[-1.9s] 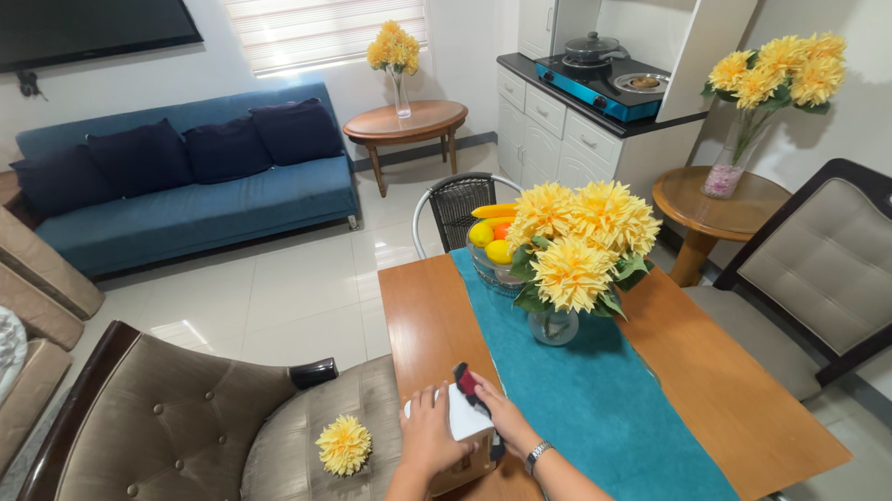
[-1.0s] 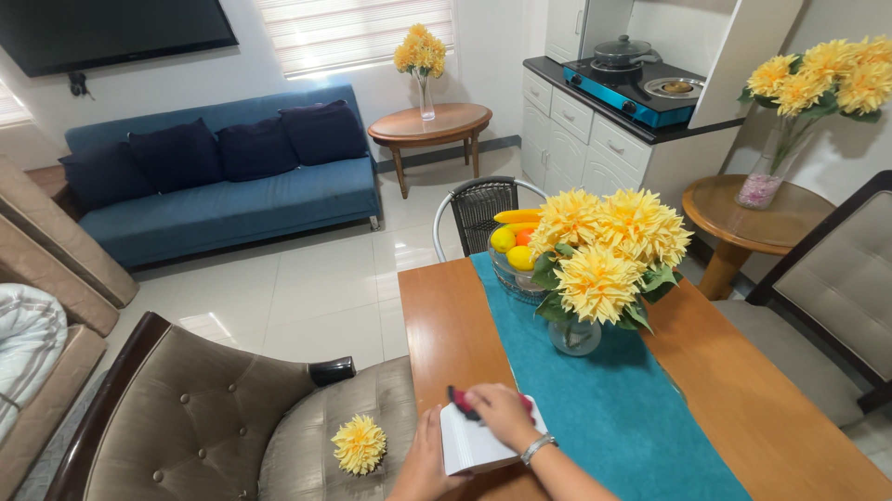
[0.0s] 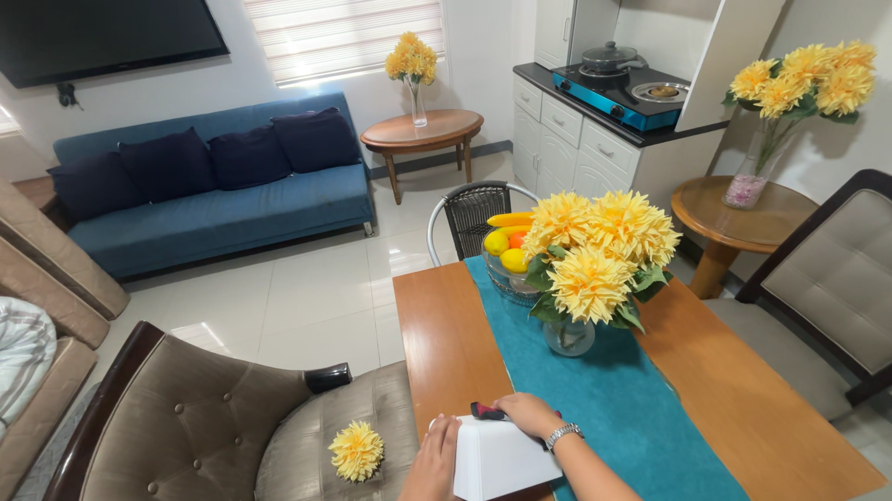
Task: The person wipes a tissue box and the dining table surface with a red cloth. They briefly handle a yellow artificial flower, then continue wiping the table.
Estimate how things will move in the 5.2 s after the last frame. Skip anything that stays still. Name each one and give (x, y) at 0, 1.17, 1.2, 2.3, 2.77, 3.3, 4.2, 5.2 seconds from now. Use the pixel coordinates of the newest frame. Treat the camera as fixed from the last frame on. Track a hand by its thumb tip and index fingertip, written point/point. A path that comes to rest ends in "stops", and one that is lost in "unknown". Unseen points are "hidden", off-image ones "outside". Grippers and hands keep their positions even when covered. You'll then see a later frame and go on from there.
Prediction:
white tissue box with cream lid: (499, 459) (479, 439) (479, 441) (476, 412) (477, 400) (453, 409) (441, 393) (443, 383)
red and black cloth: (489, 412) (508, 402) (512, 403) (542, 399) (503, 458) (532, 374) (464, 408) (452, 423)
left hand: (461, 485)/(453, 421) (471, 482)/(425, 411) (471, 481)/(425, 411) (431, 429)/(430, 424) (428, 422)/(445, 417) (405, 428)/(419, 417) (397, 420)/(406, 416) (390, 420)/(413, 406)
right hand: (500, 406)/(493, 411) (510, 412)/(514, 394) (516, 410)/(521, 394) (552, 375)/(529, 376) (515, 385)/(490, 384) (547, 359)/(533, 347) (456, 449)/(454, 426) (455, 474)/(446, 448)

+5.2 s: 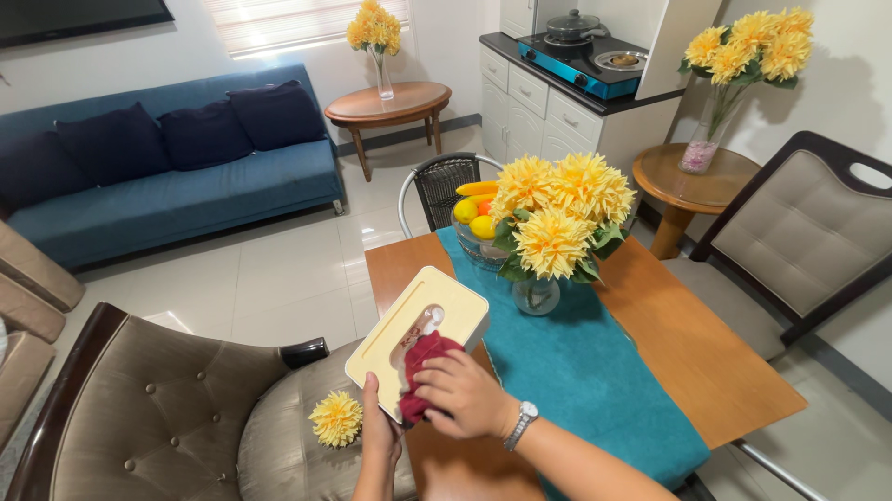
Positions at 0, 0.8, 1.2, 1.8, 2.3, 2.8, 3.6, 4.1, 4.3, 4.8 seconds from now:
white tissue box with cream lid: (417, 341) (439, 364) (438, 367) (441, 365) (493, 361) (556, 375) (569, 371) (571, 370) (580, 364) (580, 364)
red and black cloth: (425, 370) (440, 323) (459, 310) (511, 354) (521, 417) (560, 435) (575, 430) (602, 409) (577, 393) (499, 376)
left hand: (367, 376)/(389, 364) (390, 378)/(381, 361) (390, 379)/(367, 372) (386, 378)/(386, 368) (449, 373)/(452, 367) (500, 385)/(484, 392) (550, 426)/(545, 405) (550, 434)/(541, 394) (534, 423)/(522, 387) (446, 412)/(433, 390)
right hand: (430, 415)/(421, 393) (427, 352)/(425, 328) (455, 331)/(453, 316) (513, 335)/(504, 329) (527, 376)/(534, 370) (583, 389)/(586, 385) (588, 388)/(601, 392) (603, 394)/(628, 385) (573, 389)/(594, 368) (497, 386)/(500, 352)

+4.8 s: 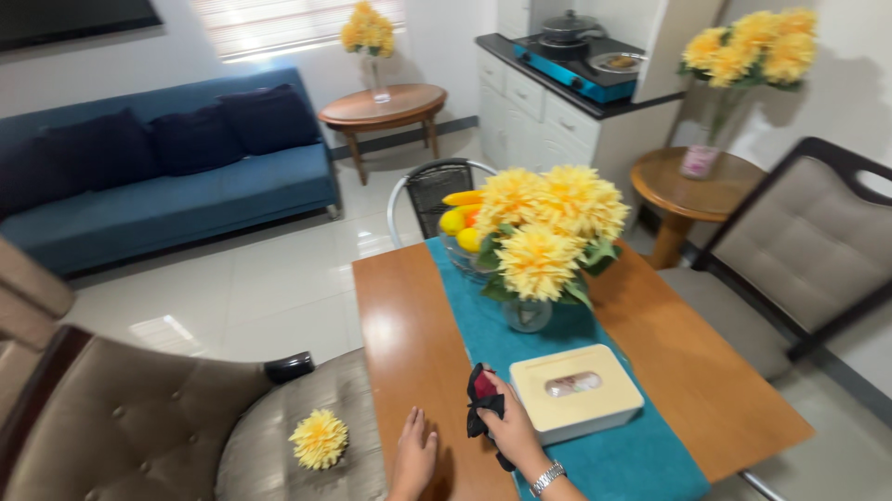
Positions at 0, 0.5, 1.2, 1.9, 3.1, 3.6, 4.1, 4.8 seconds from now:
red and black cloth: (484, 401) (391, 400) (340, 382) (351, 389) (383, 377) (382, 375) (383, 373) (398, 395)
yellow artificial flower head: (319, 438) (319, 438) (316, 428) (320, 423) (338, 391) (338, 383) (343, 395) (367, 364)
left hand: (432, 433)/(419, 410) (367, 450)/(345, 433) (337, 436)/(321, 419) (338, 417)/(330, 417) (337, 401)/(330, 390) (358, 392)/(335, 381) (348, 413)/(336, 400) (374, 383)/(365, 358)
right hand: (481, 411)/(486, 374) (399, 421)/(392, 383) (350, 403)/(336, 369) (362, 410)/(345, 375) (389, 394)/(380, 363) (389, 390)/(377, 360) (390, 386)/(378, 358) (394, 355)/(380, 364)

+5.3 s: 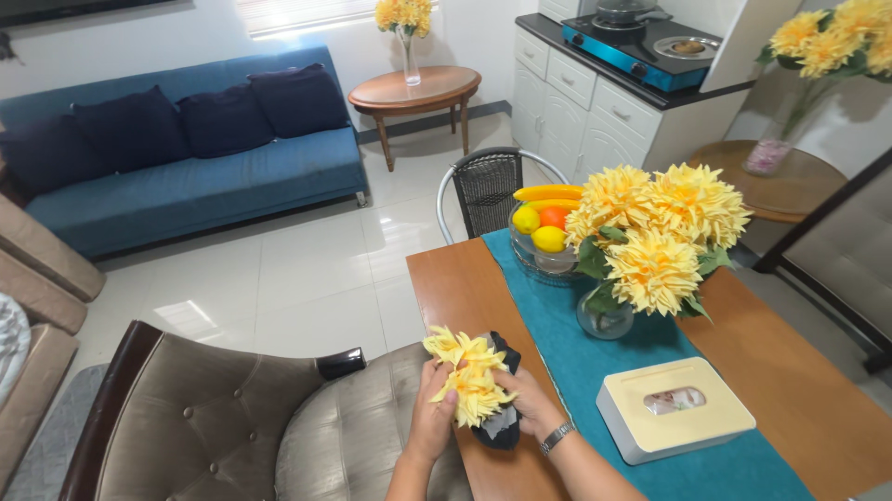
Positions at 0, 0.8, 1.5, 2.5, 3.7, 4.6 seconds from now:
red and black cloth: (502, 404) (537, 375) (572, 364) (616, 431) stops
yellow artificial flower head: (468, 376) (486, 376) (509, 368) (488, 378) (512, 364) (521, 369)
left hand: (454, 391)/(461, 362) (444, 377)/(423, 338) (519, 371)/(511, 354) (498, 378)/(478, 360) (512, 376)/(494, 345) (520, 385)/(489, 343)
right hand: (490, 370)/(481, 362) (513, 371)/(516, 338) (532, 374)/(534, 328) (533, 358)/(527, 354) (536, 367)/(545, 361) (533, 340)/(530, 330)

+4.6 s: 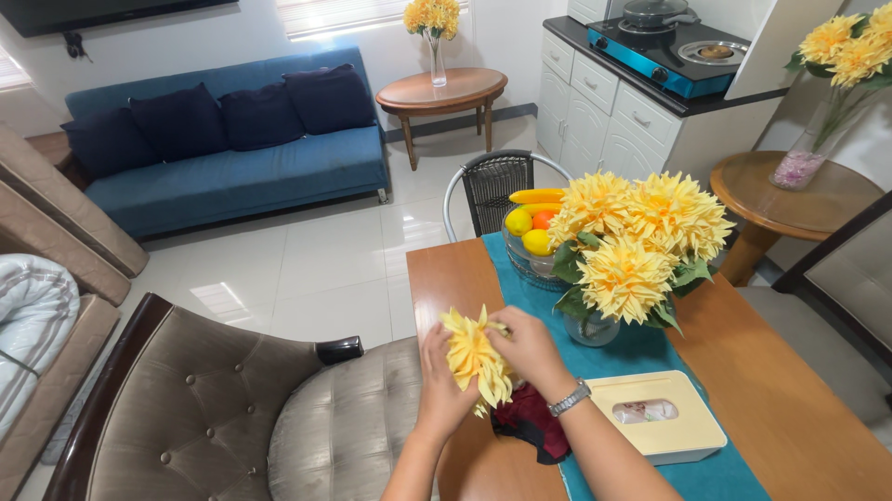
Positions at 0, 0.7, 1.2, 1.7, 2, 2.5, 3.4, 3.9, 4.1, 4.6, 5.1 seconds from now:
yellow artificial flower head: (475, 358) (478, 368) (473, 371) (477, 360) (478, 356) (481, 351) (479, 348) (482, 349) (487, 350) (497, 342) (520, 299)
left hand: (476, 374)/(446, 331) (462, 350)/(440, 322) (472, 355)/(445, 325) (468, 360)/(448, 320) (466, 354)/(444, 318) (481, 358)/(455, 315) (474, 352)/(459, 319) (482, 349)/(463, 320) (483, 345)/(475, 322) (491, 350)/(476, 328) (512, 309)/(513, 293)
right hand: (489, 331)/(489, 322) (487, 372)/(474, 358) (486, 373)/(475, 352) (499, 361)/(485, 334) (492, 357)/(499, 302) (490, 351)/(491, 309) (486, 351)/(487, 313) (490, 352)/(489, 317) (496, 347)/(494, 316) (496, 343)/(497, 317) (532, 302)/(528, 269)

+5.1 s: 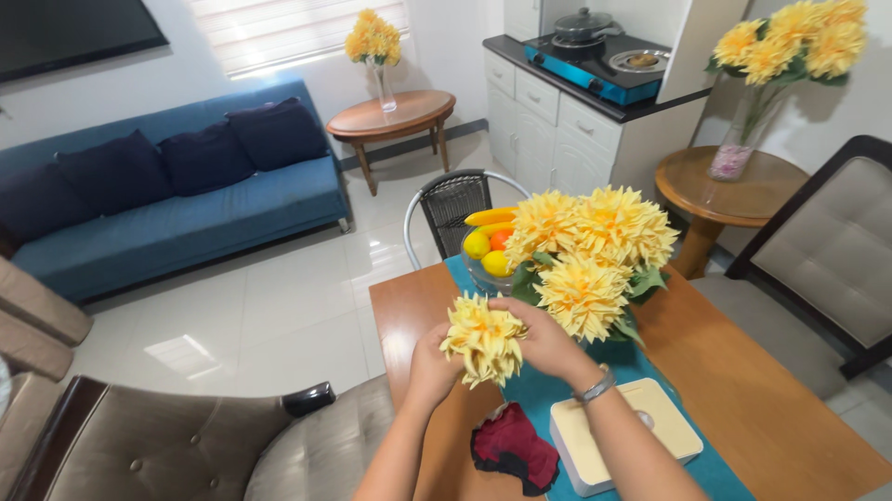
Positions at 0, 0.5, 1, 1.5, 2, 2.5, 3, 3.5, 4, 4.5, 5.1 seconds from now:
red and black cloth: (513, 447) (513, 447) (513, 447) (513, 447) (513, 447) (513, 447) (513, 447) (513, 447) (513, 447) (488, 448) (504, 439)
yellow artificial flower head: (484, 338) (527, 250) (561, 256) (553, 268) (541, 264) (558, 255) (559, 265) (547, 276) stops
left hand: (475, 352)/(475, 333) (514, 269)/(502, 250) (539, 282)/(551, 259) (532, 308)/(545, 287) (527, 292)/(517, 263) (559, 272)/(548, 236) (561, 279)/(557, 251) (512, 264)/(504, 249) (477, 318)/(470, 302) (444, 398)/(443, 395) (428, 456)/(430, 470)
right hand: (495, 342)/(487, 307) (563, 296)/(574, 260) (571, 307)/(579, 299) (577, 301)/(582, 283) (587, 292)/(593, 270) (593, 289)/(598, 281) (598, 290)/(598, 282) (618, 284)/(612, 272) (560, 332)/(559, 317) (494, 430)/(482, 412) (517, 457)/(501, 435)

